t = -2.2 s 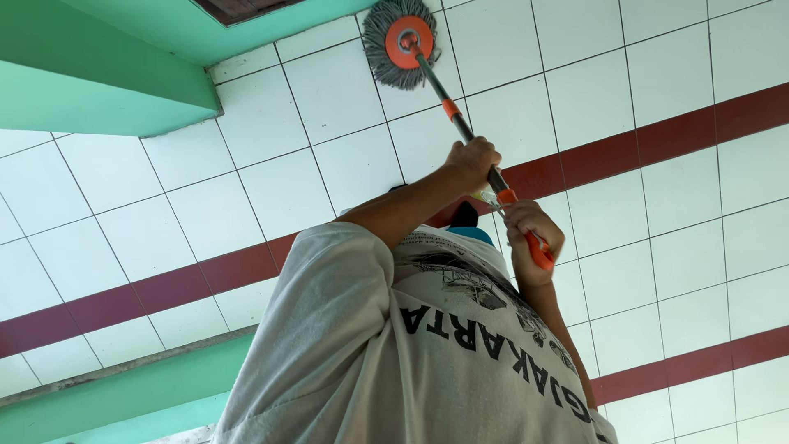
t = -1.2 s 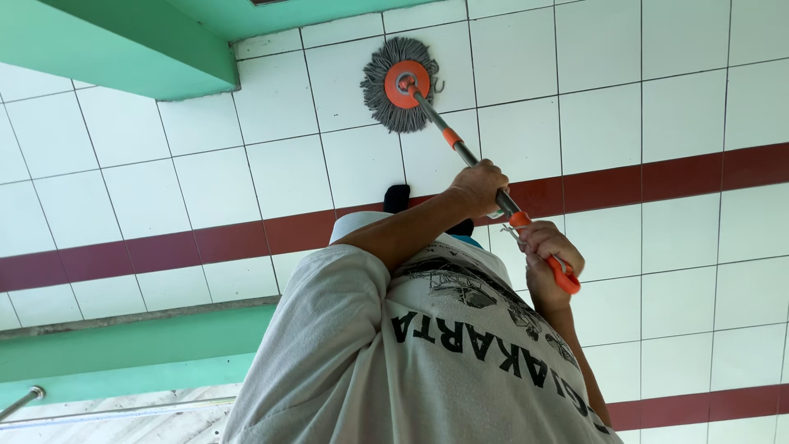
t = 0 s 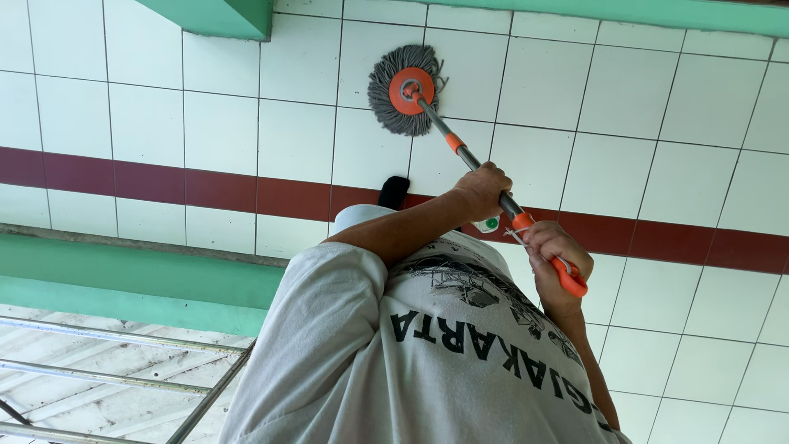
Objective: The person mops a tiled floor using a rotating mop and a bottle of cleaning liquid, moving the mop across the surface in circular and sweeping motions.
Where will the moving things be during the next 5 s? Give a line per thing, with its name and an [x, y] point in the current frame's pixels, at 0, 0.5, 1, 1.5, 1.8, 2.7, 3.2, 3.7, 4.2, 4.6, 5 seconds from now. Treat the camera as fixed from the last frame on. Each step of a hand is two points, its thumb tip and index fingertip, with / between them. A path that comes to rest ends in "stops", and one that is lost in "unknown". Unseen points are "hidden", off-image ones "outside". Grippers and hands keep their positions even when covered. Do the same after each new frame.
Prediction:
orange-handled spin mop with gray head: [454, 142] [434, 122] [415, 119] [399, 136] [349, 117] [273, 119] [256, 110] [253, 112] [269, 158] [285, 183] [276, 159]
left hand: [503, 201]/[499, 196] [483, 178]/[477, 176] [468, 174]/[461, 174] [453, 195]/[452, 189] [412, 178]/[407, 176] [343, 181]/[342, 175] [332, 172]/[331, 167] [332, 165]/[329, 164] [349, 185]/[347, 184] [363, 206]/[362, 204] [353, 195]/[351, 193]
right hand: [527, 251]/[539, 260] [496, 232]/[506, 237] [480, 227]/[490, 231] [477, 240]/[485, 246] [407, 228]/[413, 234] [325, 222]/[327, 227] [306, 212]/[309, 217] [312, 209]/[314, 213] [349, 228]/[353, 232] [365, 254]/[370, 256] [352, 242]/[357, 242]

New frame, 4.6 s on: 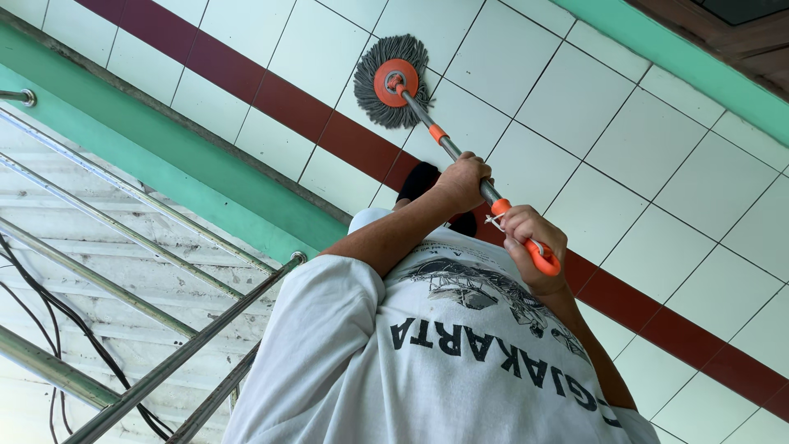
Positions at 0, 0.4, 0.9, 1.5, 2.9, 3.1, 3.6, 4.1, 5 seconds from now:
orange-handled spin mop with gray head: [438, 133] [435, 106] [573, 157] [628, 200] [586, 227] [578, 202] [483, 222] [391, 286] [443, 338]
left hand: [485, 187]/[483, 185] [472, 172]/[471, 170] [556, 248]/[555, 245] [563, 271]/[560, 264] [501, 266]/[500, 262] [496, 238]/[495, 230] [404, 245]/[405, 236] [315, 271]/[320, 265] [377, 293]/[379, 293]
right hand: [508, 238]/[518, 243] [493, 220]/[505, 223] [568, 296]/[583, 309] [559, 297]/[565, 308] [484, 303]/[485, 312] [467, 248]/[466, 255] [360, 262]/[354, 270] [262, 272]/[251, 278] [343, 298]/[335, 302]

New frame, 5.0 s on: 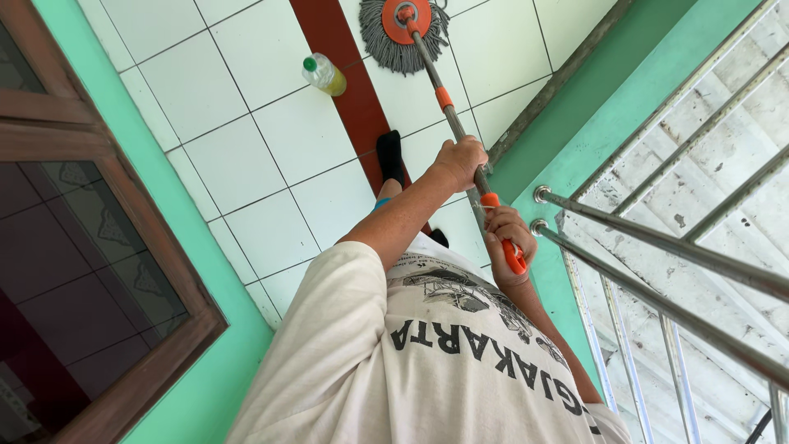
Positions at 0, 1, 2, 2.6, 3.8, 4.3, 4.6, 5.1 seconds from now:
orange-handled spin mop with gray head: [444, 97] outside outside outside outside outside outside outside
left hand: [478, 177]/[475, 176] [470, 85]/[466, 82] [523, 43]/[515, 41] [542, 54]/[536, 49] outside [664, 37]/[663, 29] [652, 25]/[652, 22] outside
right hand: [490, 235]/[498, 242] [477, 102]/[484, 109] [537, 40]/[546, 45] [561, 56]/[574, 55] outside [726, 10]/[738, 13] outside/[714, 3] outside

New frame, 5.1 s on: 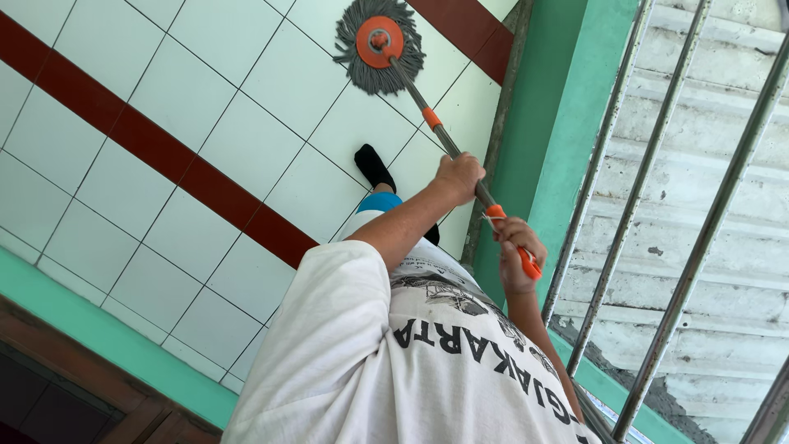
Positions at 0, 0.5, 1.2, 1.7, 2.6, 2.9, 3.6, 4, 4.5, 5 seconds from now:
orange-handled spin mop with gray head: [430, 118] [392, 74] [313, 25] [273, 9] [263, 11] [236, 50] [223, 166] [218, 198] [212, 245] [193, 276]
left hand: [475, 191]/[474, 189] [459, 148]/[453, 149] [409, 77]/[404, 81] [377, 45]/[372, 44] outside [330, 8]/[325, 12] [291, 110]/[291, 108] [267, 130]/[270, 126] [259, 174]/[257, 174] [229, 201]/[226, 200]
right hand: [506, 244]/[509, 251] [490, 188]/[497, 192] [433, 84]/[439, 90] [397, 40]/[402, 43] outside outside [302, 66]/[303, 62] [280, 64]/[260, 63] [269, 144]/[249, 134] [211, 185]/[196, 183]

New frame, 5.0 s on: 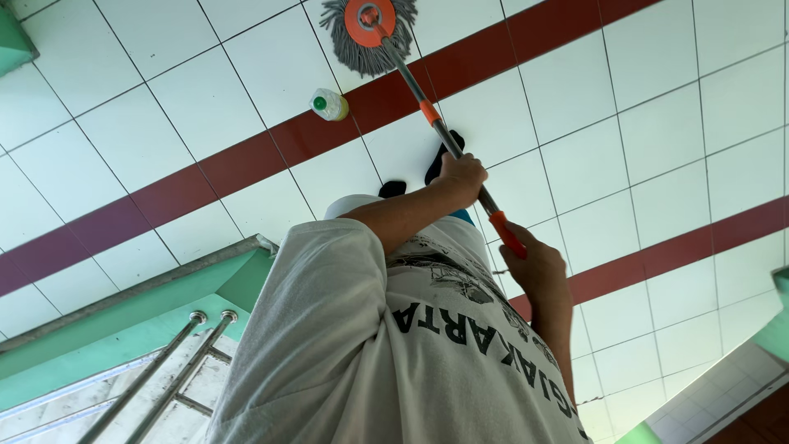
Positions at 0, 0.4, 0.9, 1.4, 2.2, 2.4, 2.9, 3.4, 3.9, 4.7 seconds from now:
orange-handled spin mop with gray head: [429, 112] [451, 79] [405, 10] outside outside outside outside outside [470, 80] [462, 151]
left hand: [474, 196]/[476, 189] [512, 155]/[510, 151] [481, 91]/[478, 83] [432, 12]/[433, 4] [479, 24]/[481, 18] [492, 29]/[494, 26] [511, 79]/[509, 78] [507, 93]/[514, 85] [502, 173]/[508, 164] [459, 232]/[491, 222]
right hand: [503, 252]/[512, 227] [566, 201]/[565, 173] [527, 117]/[522, 87] [475, 24]/outside [513, 47]/[520, 32] [519, 54]/[529, 42] [555, 131]/[562, 116] [539, 140]/[547, 117] [528, 241]/[539, 212] [472, 306]/[482, 287]

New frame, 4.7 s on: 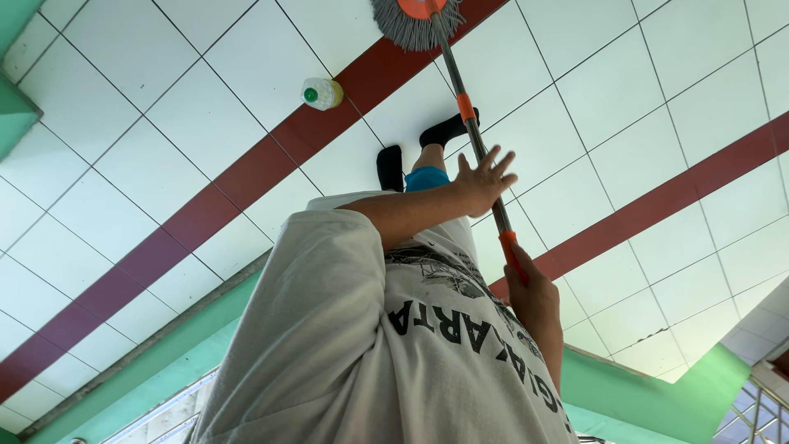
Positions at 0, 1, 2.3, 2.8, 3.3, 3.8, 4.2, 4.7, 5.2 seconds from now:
orange-handled spin mop with gray head: [466, 107] [515, 55] [507, 76] outside outside outside outside outside outside
green-capped plastic bottle of yellow cleaner: [322, 94] [322, 94] [322, 94] [378, 59] outside outside outside outside outside
left hand: [480, 196]/[513, 177] [506, 164]/[538, 145] [320, 109]/[302, 95] [379, 77]/[369, 58] outside unknown
right hand: [508, 271]/[516, 249] [518, 231]/[534, 219] [502, 203]/[523, 187] [541, 133]/[556, 114] [682, 16]/[646, 21] [652, 19]/[589, 26] [625, 15]/[590, 25] [654, 28]/[633, 15] [581, 66]/[575, 51]

